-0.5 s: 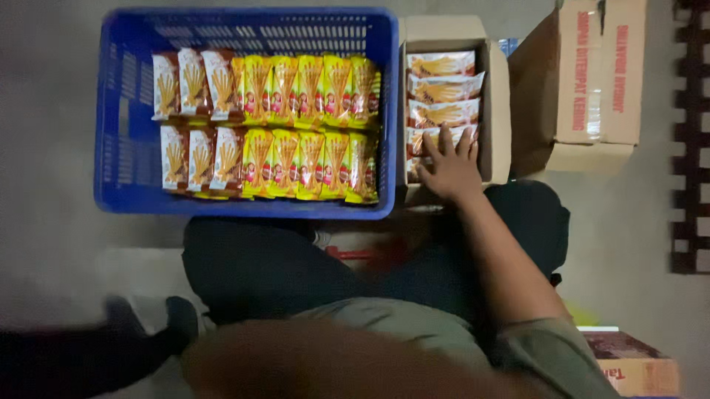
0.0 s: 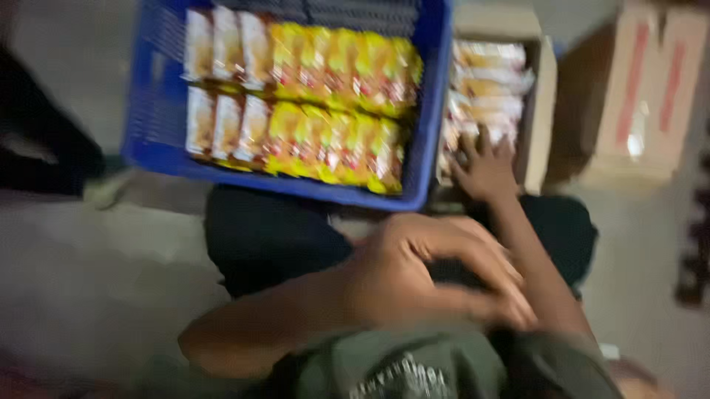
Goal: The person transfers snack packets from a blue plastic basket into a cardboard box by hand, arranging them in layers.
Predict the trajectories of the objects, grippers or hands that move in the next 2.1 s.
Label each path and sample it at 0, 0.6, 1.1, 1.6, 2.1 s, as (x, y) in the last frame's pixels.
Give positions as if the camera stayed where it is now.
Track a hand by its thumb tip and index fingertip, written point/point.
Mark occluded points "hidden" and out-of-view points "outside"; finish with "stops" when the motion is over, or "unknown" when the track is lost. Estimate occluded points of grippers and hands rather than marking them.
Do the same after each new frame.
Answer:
white and brown snack packet: (252, 131) (252, 131) (252, 131) (288, 112) (326, 116)
left hand: (518, 327)/(524, 312) (225, 135)/(224, 124) (337, 165)/(316, 130) (313, 142)/(287, 128) (327, 154)/(314, 126)
right hand: (449, 165)/(464, 136) (454, 170)/(461, 138) (500, 259)/(509, 241) (502, 182)/(510, 153) (497, 150)/(499, 133)

